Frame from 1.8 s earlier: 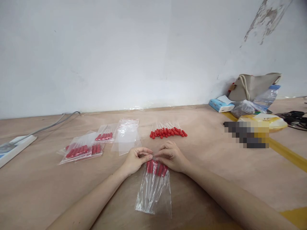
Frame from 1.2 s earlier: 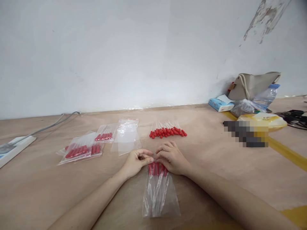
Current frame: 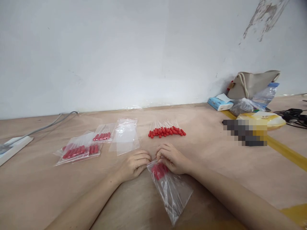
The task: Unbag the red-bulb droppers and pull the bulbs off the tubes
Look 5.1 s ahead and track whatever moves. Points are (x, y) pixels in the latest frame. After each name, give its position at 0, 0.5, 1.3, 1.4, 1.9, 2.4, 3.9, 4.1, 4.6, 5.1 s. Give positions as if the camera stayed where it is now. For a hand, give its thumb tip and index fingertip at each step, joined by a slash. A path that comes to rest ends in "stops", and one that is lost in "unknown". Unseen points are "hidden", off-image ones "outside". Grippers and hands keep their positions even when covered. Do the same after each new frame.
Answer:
clear zip bag: (170, 188) (161, 165) (161, 156) (161, 156) (163, 157) (159, 158) (161, 158) (161, 158) (163, 158) (160, 157)
bunch of red-bulb droppers: hidden hidden (150, 158) (150, 158) (153, 157) (114, 132) (148, 131) stops
bunch of red-bulb droppers: hidden hidden hidden hidden hidden (160, 156) (160, 156) (160, 156) (158, 157) (120, 137)
left hand: (148, 164)/(153, 167) (146, 159)/(145, 165) (154, 159)/(153, 151) (154, 160)/(153, 151) (147, 161)/(152, 158) (112, 134)/(108, 130) (150, 161)/(152, 150) (153, 163)/(154, 153) (154, 163)/(155, 158) (117, 137)/(117, 133)
right hand: (160, 160)/(159, 162) (164, 179)/(166, 163) (169, 162)/(163, 155) (169, 162)/(163, 156) (174, 162)/(168, 153) (174, 162)/(169, 152) (174, 157)/(169, 153) (174, 157)/(170, 155) (174, 157)/(170, 153) (174, 156)/(170, 153)

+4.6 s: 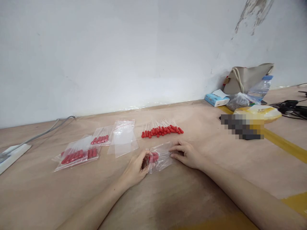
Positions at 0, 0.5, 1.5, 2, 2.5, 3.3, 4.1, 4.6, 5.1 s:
clear zip bag: (162, 158) (161, 156) (159, 157) (159, 156) (159, 152) (162, 156) (166, 156) (203, 142) (182, 128)
bunch of red-bulb droppers: (156, 157) (118, 139) (145, 134) (144, 132) (144, 132) hidden hidden hidden hidden
red-bulb dropper: hidden (158, 152) (158, 152) (157, 155) (139, 146) (142, 131) (142, 131) hidden hidden
left hand: (153, 163)/(154, 158) (114, 140)/(114, 136) (147, 138)/(147, 135) (152, 159)/(153, 152) (134, 146)/(133, 145) (142, 134)/(143, 131) (130, 148)/(133, 143) (130, 148)/(132, 144) (129, 146)/(130, 143)
right hand: (173, 155)/(168, 152) (173, 155)/(168, 152) (173, 155)/(169, 152) (174, 154)/(170, 155) (174, 154)/(169, 150) (174, 155)/(167, 149) (172, 175)/(171, 172) (210, 148)/(203, 145) (194, 134)/(187, 133)

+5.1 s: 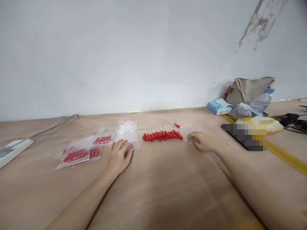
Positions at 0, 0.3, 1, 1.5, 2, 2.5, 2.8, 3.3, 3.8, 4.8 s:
clear zip bag: (77, 151) (77, 151) (77, 151) (76, 152) (78, 152) (159, 160) (168, 163) (172, 160) (171, 165) (172, 166)
red-bulb dropper: (174, 124) (175, 124) (176, 129) (178, 131) (178, 131) (178, 131) hidden hidden hidden hidden
left hand: (132, 149)/(132, 145) (121, 143)/(120, 138) (112, 143)/(107, 139) (95, 147)/(93, 145) (93, 143)/(95, 143) (155, 181)/(169, 176) (152, 163)/(153, 153) (159, 160)/(158, 157) (163, 168)/(159, 161) (152, 163)/(156, 162)
right hand: (196, 140)/(189, 140) (181, 126)/(181, 128) (180, 132)/(180, 132) (185, 142)/(185, 134) (186, 138)/(185, 132) (174, 150)/(171, 149) (177, 158)/(177, 148) (182, 156)/(182, 146) (166, 163)/(155, 162) (166, 163)/(163, 164)

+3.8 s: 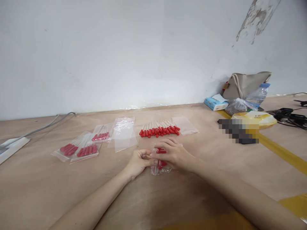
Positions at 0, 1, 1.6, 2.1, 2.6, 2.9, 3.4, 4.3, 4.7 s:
clear zip bag: (166, 160) (167, 161) (164, 156) (164, 157) (165, 157) (164, 157) (161, 157) stops
bunch of red-bulb droppers: hidden hidden hidden (157, 160) (157, 160) (156, 161) (147, 158) (141, 159) (116, 145)
left hand: (159, 163)/(156, 156) (149, 159)/(153, 158) (151, 159)/(156, 157) (156, 165)/(159, 159) (152, 164)/(157, 164) (153, 165)/(156, 163) (142, 163)/(145, 149) (138, 162)/(141, 161) (118, 150)/(118, 151)
right hand: (162, 158)/(152, 157) (162, 158)/(159, 159) (170, 160)/(170, 153) stops

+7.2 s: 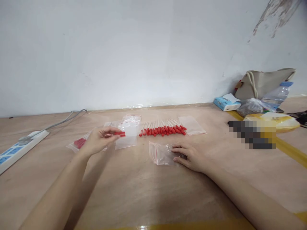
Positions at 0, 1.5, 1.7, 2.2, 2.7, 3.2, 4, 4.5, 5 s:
clear zip bag: (163, 155) (205, 109) (191, 123) (194, 125) stops
clear zip bag: (110, 126) (110, 126) (110, 126) (110, 131) (97, 129) (147, 163) (147, 160) stops
pair of red-bulb droppers: (125, 134) (141, 129) (141, 129) (141, 129) hidden hidden hidden hidden hidden
left hand: (123, 136)/(124, 133) (150, 154)/(153, 149) (149, 153)/(152, 149) (110, 139)/(111, 135) (101, 125)/(98, 130) (163, 159)/(161, 166) (161, 153)/(159, 159) (162, 153)/(161, 156) (161, 152)/(161, 157)
right hand: (176, 159)/(171, 151) (206, 120)/(204, 118) (190, 127)/(190, 132) (174, 151)/(173, 152) (175, 153)/(174, 154) (172, 156)/(167, 153) (166, 163)/(166, 165) (164, 163)/(166, 164) (166, 161)/(163, 161)

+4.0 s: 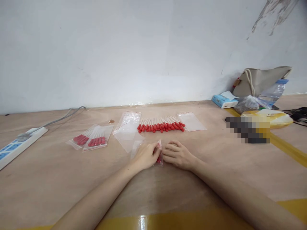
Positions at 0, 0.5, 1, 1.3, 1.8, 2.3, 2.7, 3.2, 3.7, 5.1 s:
clear zip bag: (147, 153) (148, 152) (149, 152) (149, 153) (151, 152) (154, 152) (157, 150) stops
red-bulb dropper: hidden hidden hidden hidden hidden hidden hidden (161, 144) (162, 145) (182, 114)
left hand: (160, 149)/(158, 154) (161, 148)/(160, 152) (160, 147)/(161, 152) (161, 149)/(161, 153) (153, 143)/(153, 150) (129, 142)/(125, 131) (149, 148)/(151, 138) (156, 157)/(159, 142) (156, 157)/(159, 141) (156, 157)/(159, 145)
right hand: (165, 157)/(165, 159) (163, 158)/(165, 159) (165, 156)/(162, 156) (165, 154)/(164, 156) (166, 155)/(165, 154) (167, 149)/(164, 148) (170, 147)/(163, 141) (164, 149)/(165, 144) (163, 150)/(164, 145) (185, 116)/(186, 112)

